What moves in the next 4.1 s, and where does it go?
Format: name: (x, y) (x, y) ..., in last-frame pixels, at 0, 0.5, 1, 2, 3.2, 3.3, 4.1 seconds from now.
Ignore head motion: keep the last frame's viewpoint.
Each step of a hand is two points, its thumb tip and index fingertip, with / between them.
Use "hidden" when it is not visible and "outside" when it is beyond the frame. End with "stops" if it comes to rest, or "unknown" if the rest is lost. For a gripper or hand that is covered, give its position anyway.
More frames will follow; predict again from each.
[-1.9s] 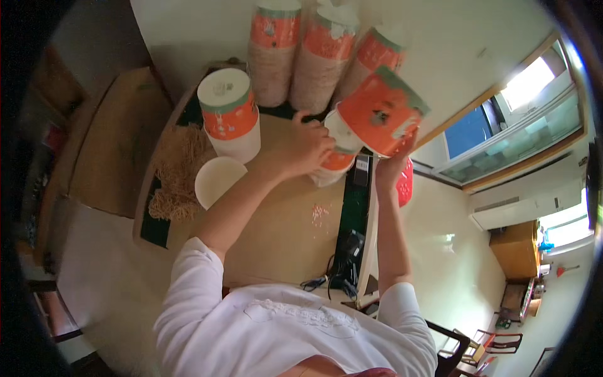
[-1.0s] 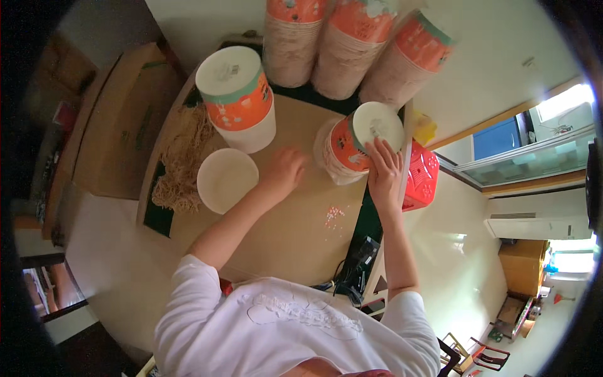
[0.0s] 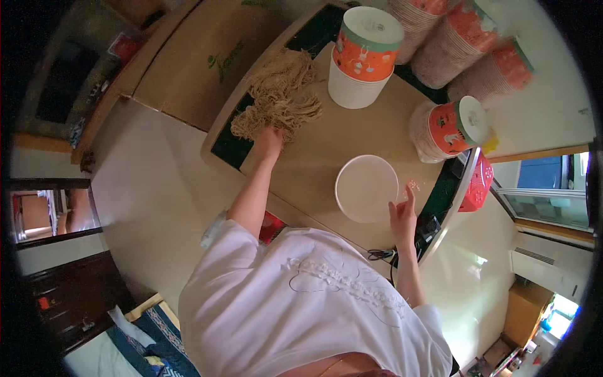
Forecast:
orange and green paper bucket: (367, 188) (367, 188) (367, 188) (367, 188) (367, 188) (367, 188) (358, 178)
piece of tan twine: hidden (277, 128) (326, 216) (363, 244) (365, 240) (365, 241) (353, 230)
left hand: (281, 130)/(279, 134) (278, 135)/(275, 130) (324, 215)/(319, 209) (361, 242)/(358, 252) (362, 244)/(360, 244) (361, 244)/(360, 243) (361, 204)/(367, 197)
right hand: (393, 205)/(408, 186) (408, 205)/(411, 193) (321, 226)/(326, 209) (369, 251)/(369, 247) (368, 246)/(370, 242) (367, 246)/(369, 243) (374, 207)/(377, 204)

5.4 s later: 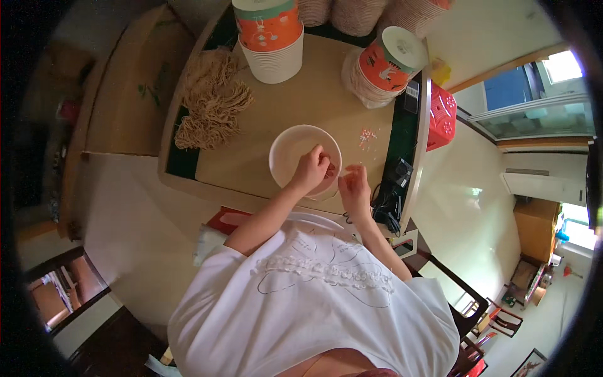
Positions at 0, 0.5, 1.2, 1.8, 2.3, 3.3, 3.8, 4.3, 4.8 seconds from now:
piece of tan twine: (332, 191) (340, 159) (345, 158) (346, 164) (346, 163) (340, 164) (340, 162) (335, 163) (331, 163)
left hand: (327, 158)/(326, 158) (338, 159)/(338, 162) (349, 167)/(342, 164) (342, 163)/(342, 166) (344, 159)/(342, 164) (336, 162)/(338, 162) (337, 164)/(338, 163) (330, 157)/(330, 158) (325, 156)/(323, 156)
right hand: (341, 179)/(343, 170) (346, 158)/(344, 156) (347, 157)/(348, 156) (349, 163)/(349, 164) (349, 165)/(350, 163) (343, 164)/(344, 163) stops

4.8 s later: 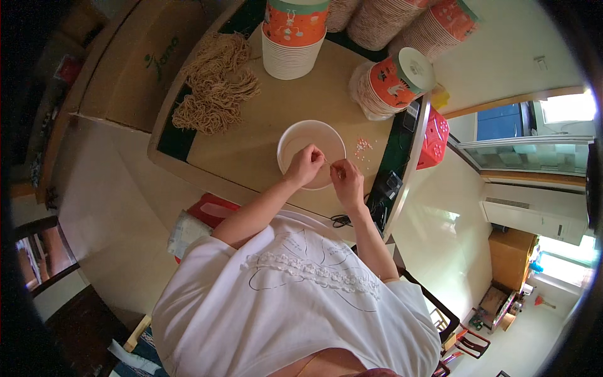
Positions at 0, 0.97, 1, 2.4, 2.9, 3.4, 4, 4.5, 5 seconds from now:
orange and green paper bucket: (311, 153) (311, 153) (311, 153) (319, 167) (308, 163) stops
piece of tan twine: (327, 166) (330, 166) (330, 166) (270, 160) (302, 178) (311, 205) (327, 204) (326, 192) (327, 170)
left hand: (322, 158)/(320, 158) (328, 161)/(325, 160) (327, 161)/(325, 160) (253, 144)/(254, 143) (308, 214)/(309, 211) (302, 214)/(309, 207) (322, 209)/(326, 205) (323, 187)/(321, 193) (326, 180)/(325, 160)
right hand: (335, 170)/(336, 167) (335, 170)/(335, 167) (335, 171)/(336, 167) (302, 200)/(299, 193) (330, 183)/(319, 187) (345, 191)/(337, 187) (331, 209)/(330, 203) (329, 194)/(331, 193) (329, 177)/(330, 172)

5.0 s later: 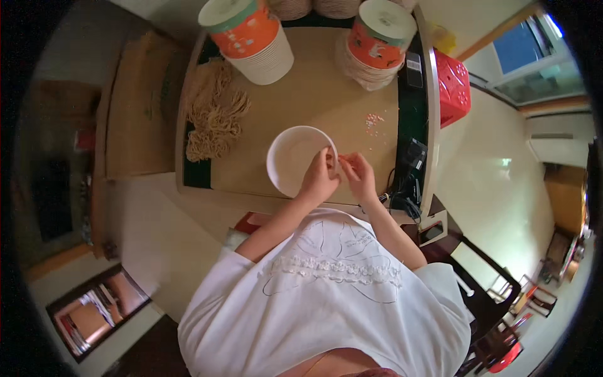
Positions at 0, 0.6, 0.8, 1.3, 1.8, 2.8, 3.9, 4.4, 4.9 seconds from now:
orange and green paper bucket: (302, 161) (308, 154) (309, 160) (307, 167) (311, 154) (311, 154) (323, 165) (293, 152) (325, 165)
piece of tan twine: (337, 158) hidden hidden hidden hidden hidden hidden (325, 156) (335, 162)
left hand: (339, 169)/(331, 149) (299, 173)/(298, 157) (295, 165)/(295, 149) (299, 169)/(298, 151) (297, 172)/(292, 145) (296, 169)/(297, 152) (305, 171)/(299, 141) (316, 177)/(316, 156) (318, 185)/(317, 174)
right hand: (342, 164)/(342, 159) (319, 182)/(323, 178) (318, 182)/(323, 179) (321, 183)/(323, 177) (316, 192)/(317, 185) (323, 177)/(325, 171) (318, 188)/(319, 178) (337, 169)/(334, 169) (369, 152)/(368, 151)

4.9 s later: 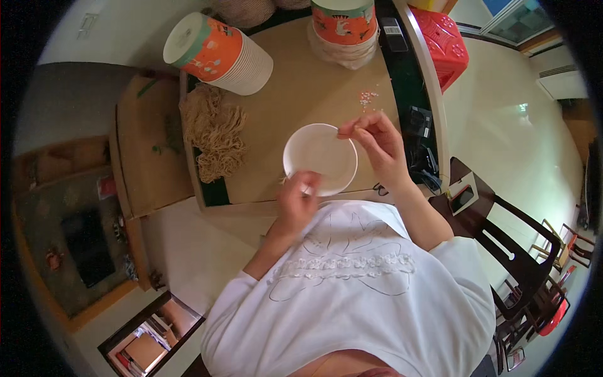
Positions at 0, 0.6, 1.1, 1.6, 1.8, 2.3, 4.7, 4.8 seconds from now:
orange and green paper bucket: (320, 159) (310, 145) (317, 148) (319, 151) (331, 175) (325, 158) (305, 147) (306, 147)
piece of tan twine: (325, 156) (295, 204) (294, 196) (292, 201) (291, 210) (290, 207) (303, 191) (306, 188)
left hand: (318, 181)/(315, 170) (324, 157)/(320, 150) (308, 153)/(311, 148) (311, 172)/(305, 136) (316, 170)/(297, 137) (314, 178)/(315, 152) (329, 164)/(331, 150) (331, 162)/(334, 152)
right hand: (353, 137)/(352, 136) (337, 175)/(337, 169) (334, 176)/(335, 171) (333, 177)/(332, 167) (331, 182)/(326, 171) (334, 181)/(333, 174) (340, 154)/(341, 150) (343, 155)/(344, 151)

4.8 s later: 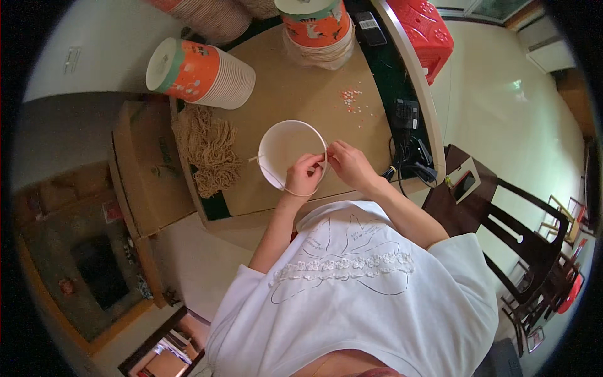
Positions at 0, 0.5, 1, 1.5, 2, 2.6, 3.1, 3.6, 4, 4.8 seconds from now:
piece of tan twine: (299, 195) (307, 186) (317, 150) (317, 152) (327, 149) (321, 149) (322, 149) (321, 150) (324, 150) (319, 153)
left hand: (321, 166)/(323, 156) (323, 156)/(320, 152) (312, 151)/(316, 151) (314, 168)/(301, 158) (333, 158)/(322, 155) (330, 159)/(321, 159) (324, 149)/(328, 150) (323, 151)/(325, 150) (323, 151)/(325, 150) (316, 151)/(317, 150)
right hand: (332, 158)/(332, 154) (326, 153)/(323, 147) (325, 148)/(326, 147) (327, 144)/(327, 143) (329, 144)/(328, 141) (327, 147)/(326, 145) (326, 150)/(322, 145) (328, 154)/(321, 149) (327, 152)/(326, 151) (323, 156)/(319, 149)

